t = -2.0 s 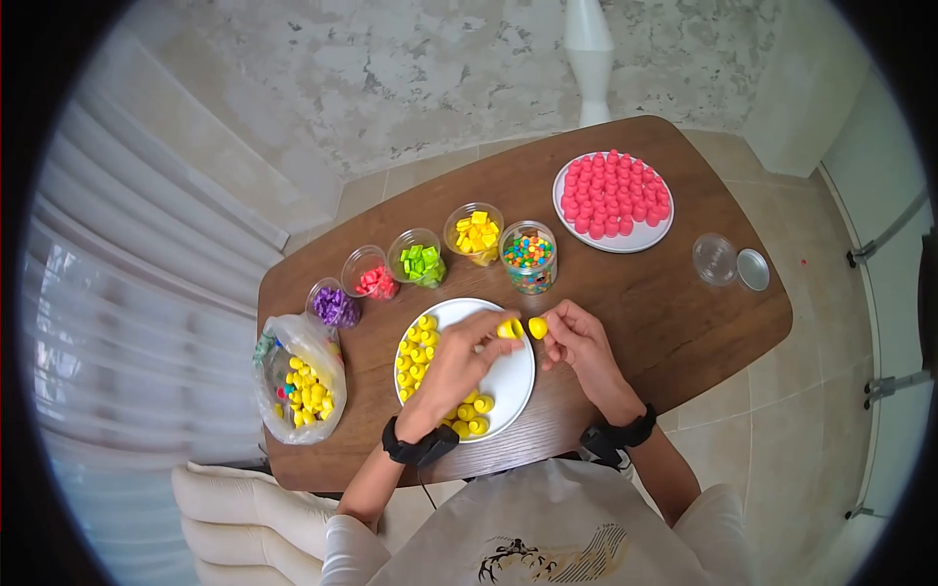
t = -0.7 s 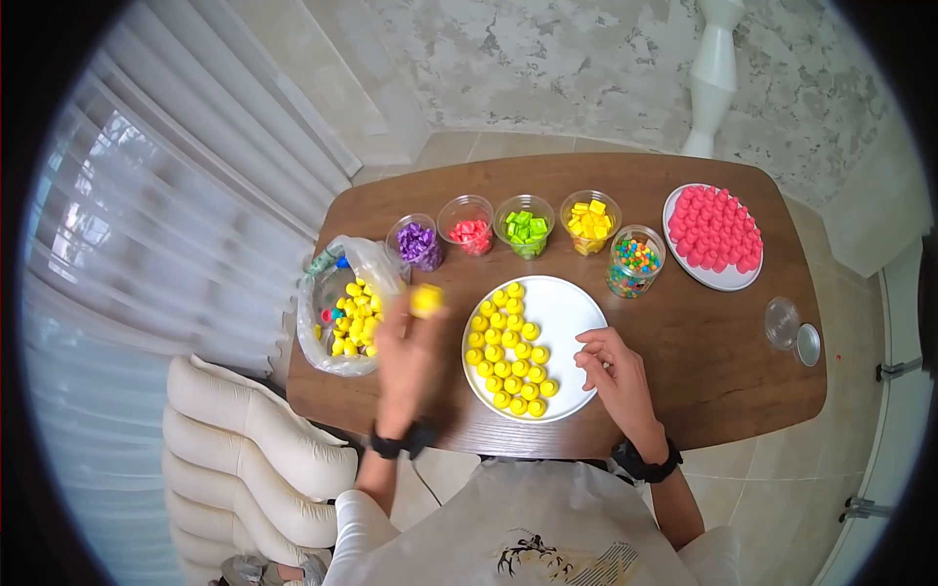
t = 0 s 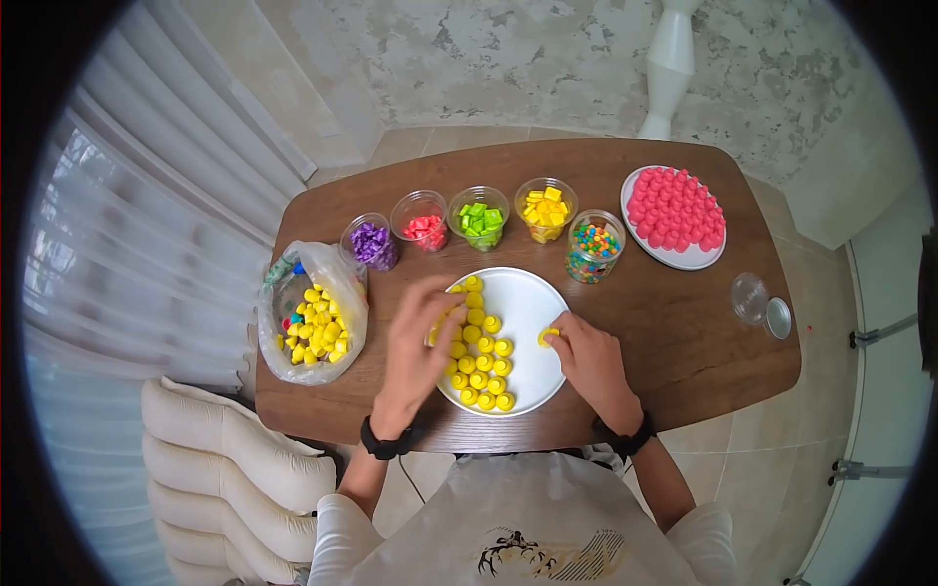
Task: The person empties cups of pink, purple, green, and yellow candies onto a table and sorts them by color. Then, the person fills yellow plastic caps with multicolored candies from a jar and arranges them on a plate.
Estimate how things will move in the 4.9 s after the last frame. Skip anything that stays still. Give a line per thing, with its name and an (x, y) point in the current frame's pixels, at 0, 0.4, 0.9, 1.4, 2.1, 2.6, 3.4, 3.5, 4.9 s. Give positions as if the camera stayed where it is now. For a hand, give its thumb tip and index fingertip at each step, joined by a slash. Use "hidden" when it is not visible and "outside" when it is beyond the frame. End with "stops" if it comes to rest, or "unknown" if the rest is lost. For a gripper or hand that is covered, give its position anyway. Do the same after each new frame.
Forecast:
yellow plastic capsule: (548, 337) (577, 319) (609, 320) (595, 321) (301, 311) hidden hidden hidden hidden
yellow plastic capsule: (504, 401) (504, 401) (504, 401) (504, 401) (504, 401) (540, 364) (614, 295) (619, 279) (305, 328)
left hand: (458, 316)/(460, 298) (578, 341)/(577, 311) (587, 235)/(603, 219) (590, 341)/(593, 308) (307, 313)/(294, 305) (413, 308)/(410, 291) (612, 298)/(615, 269) (613, 263)/(620, 239) (316, 317)/(301, 305)
right hand: (550, 335)/(560, 331) (593, 310)/(586, 314) (613, 316)/(609, 319) (601, 320)/(602, 320) (519, 401)/(518, 380) (537, 373)/(545, 362) (646, 301)/(637, 310) (649, 304)/(641, 312) (513, 392)/(511, 380)

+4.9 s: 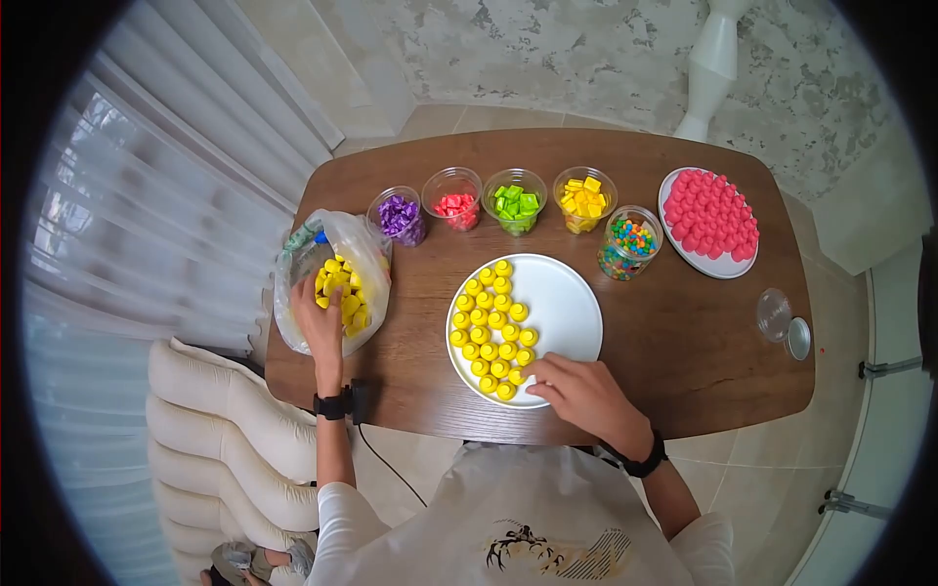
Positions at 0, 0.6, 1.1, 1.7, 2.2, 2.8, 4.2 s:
yellow plastic capsule: (517, 375) (569, 345) (633, 292) (644, 312) (585, 333) (320, 298) hidden
yellow plastic capsule: (525, 356) (525, 356) (525, 356) (525, 356) (525, 356) (525, 356) (637, 273)
left hand: (335, 289)/(321, 276) (546, 344)/(547, 324) (616, 278)/(621, 250) (641, 332)/(651, 297) (588, 351)/(597, 324) (328, 285)/(314, 264) (633, 242)/(646, 217)
right hand: (536, 386)/(534, 373) (578, 341)/(585, 335) (664, 312)/(656, 320) (673, 310)/(667, 313) (597, 328)/(601, 327) (531, 365)/(533, 348) (663, 318)/(661, 318)

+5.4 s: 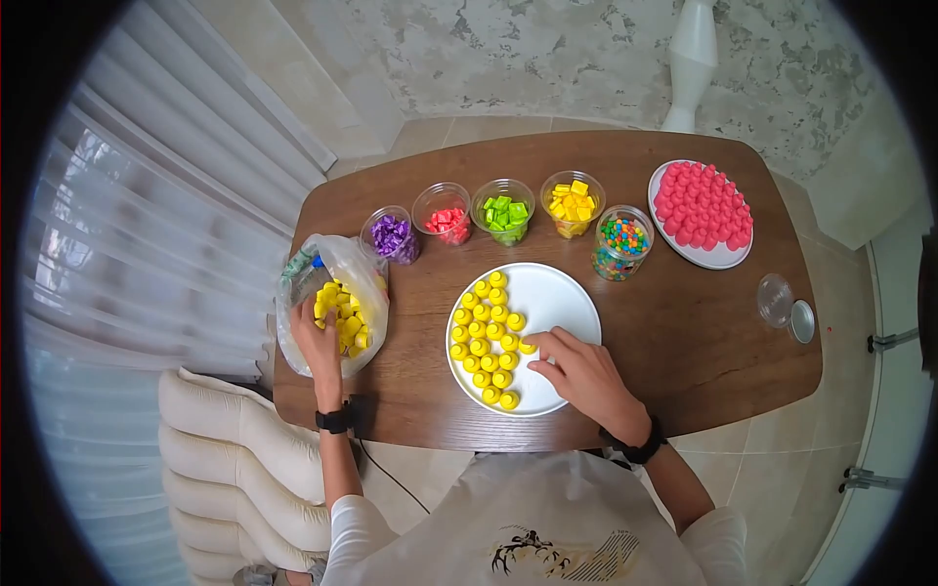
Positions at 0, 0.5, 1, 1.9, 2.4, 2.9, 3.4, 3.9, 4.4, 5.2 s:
yellow plastic capsule: (528, 346) (549, 334) (609, 282) (607, 318) (334, 295) hidden hidden hidden hidden hidden
yellow plastic capsule: (509, 400) (509, 400) (509, 400) (509, 400) (509, 400) (509, 400) (575, 337) (633, 316) (634, 293) (357, 288)
left hand: (326, 308)/(314, 295) (525, 341)/(525, 316) (609, 269)/(611, 239) (619, 338)/(621, 304) (344, 298)/(328, 288) (361, 295)/(351, 280) (577, 349)/(577, 320) (602, 230)/(618, 204) (641, 310)/(644, 271) (367, 290)/(350, 279)
right hand: (535, 361)/(536, 346) (554, 331)/(561, 326) (637, 306)/(626, 306) (622, 316)/(625, 311) (574, 349)/(572, 337) (512, 421)/(508, 403) (586, 326)/(587, 326) (652, 307)/(644, 312) (665, 295)/(661, 298) (561, 352)/(563, 330)

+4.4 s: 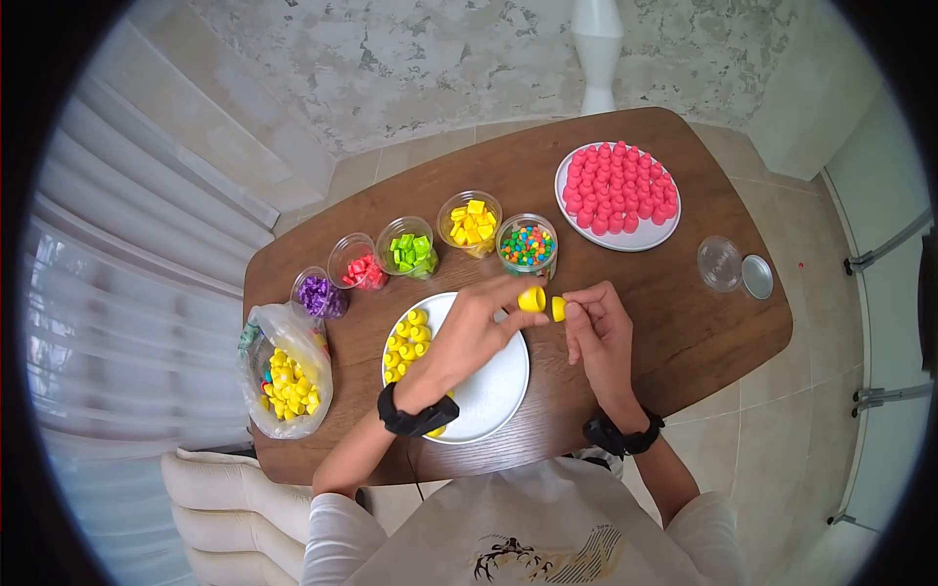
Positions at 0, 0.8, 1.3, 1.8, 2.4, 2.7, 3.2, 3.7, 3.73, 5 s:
yellow plastic capsule: (544, 303) (296, 351) (274, 359) hidden hidden hidden hidden hidden hidden hidden
yellow plastic capsule: (442, 393) (442, 393) (442, 393) (473, 368) (538, 335) (538, 292) (526, 348) (345, 356) (318, 358) hidden
yellow plastic capsule: (439, 409) (439, 409) (439, 409) (439, 409) (439, 409) (439, 409) (439, 409) (439, 409) (439, 409) (499, 351)
left hand: (544, 323)/(541, 281) (301, 353)/(286, 346) (289, 371)/(274, 356) (461, 389)/(453, 358) (500, 251)/(511, 221) (518, 271)/(517, 235) (529, 368)/(528, 326) (349, 365)/(337, 358) (325, 367)/(313, 361) (498, 372)/(494, 340)
right hand: (568, 302)/(565, 305) (480, 378)/(478, 356) (447, 404)/(428, 388) (471, 369)/(473, 359) (542, 330)/(536, 330) (567, 320)/(561, 318) (528, 346)/(532, 340) (486, 387)/(488, 367) (486, 388)/(487, 368) (505, 345)/(504, 345)

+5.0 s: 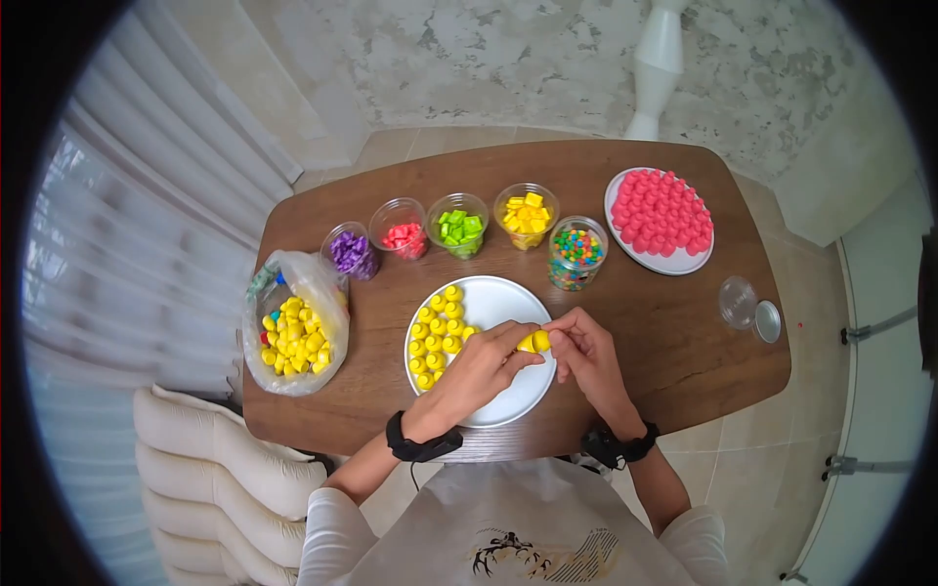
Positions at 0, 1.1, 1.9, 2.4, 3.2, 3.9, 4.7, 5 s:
yellow plastic capsule: (533, 341) (563, 339) (267, 323) hidden hidden hidden hidden hidden
yellow plastic capsule: (451, 407) (451, 407) (451, 407) (506, 360) (576, 342) (569, 337) (538, 350) (525, 358)
left hand: (536, 360)/(537, 329) (571, 351)/(577, 322) (293, 332)/(273, 316) (478, 372)/(474, 347) (561, 237)/(578, 217) (574, 347)/(582, 317) (544, 364)/(548, 330) (522, 371)/(521, 341)
right hand: (548, 334)/(546, 335) (573, 336)/(576, 329) (452, 418)/(446, 403) (505, 362)/(510, 349) (591, 332)/(586, 332) (585, 331)/(591, 327) (545, 345)/(548, 342) (522, 358)/(526, 349)

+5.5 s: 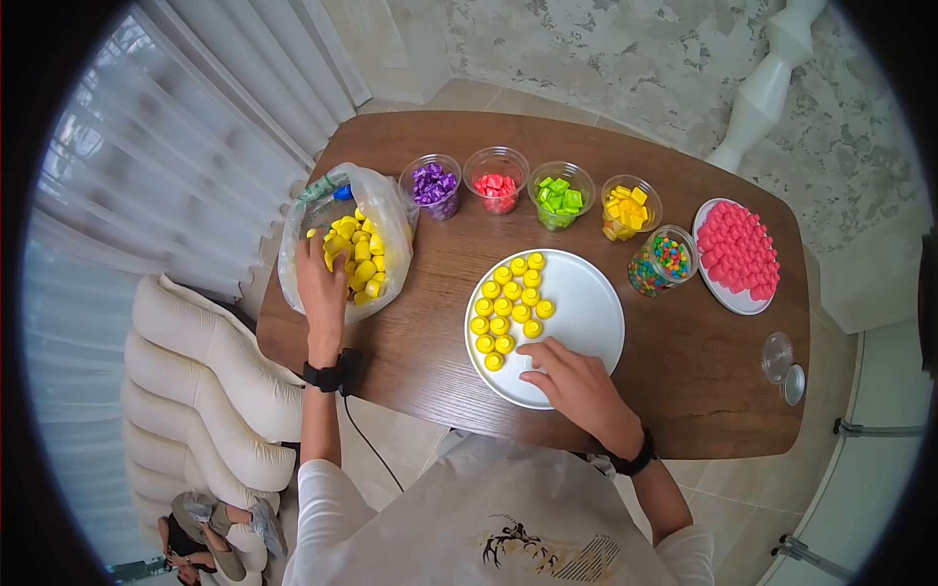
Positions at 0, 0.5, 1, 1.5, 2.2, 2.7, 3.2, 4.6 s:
yellow plastic capsule: (494, 360) (510, 362) (586, 342) (663, 347) (641, 350) (592, 356) (325, 235) hidden
yellow plastic capsule: (532, 328) (532, 328) (532, 328) (532, 328) (532, 328) (532, 328) (532, 328) (599, 343)
left hand: (338, 253)/(324, 231) (450, 295)/(452, 281) (594, 359)/(597, 333) (675, 260)/(693, 239) (643, 373)/(666, 333) (592, 374)/(609, 340) (355, 240)/(342, 231) (611, 366)/(617, 334)
right hand: (529, 373)/(528, 349) (510, 372)/(515, 356) (605, 340)/(603, 341) (683, 345)/(674, 347) (658, 351)/(661, 349) (608, 357)/(608, 354) (551, 362)/(559, 340) (622, 346)/(625, 343)

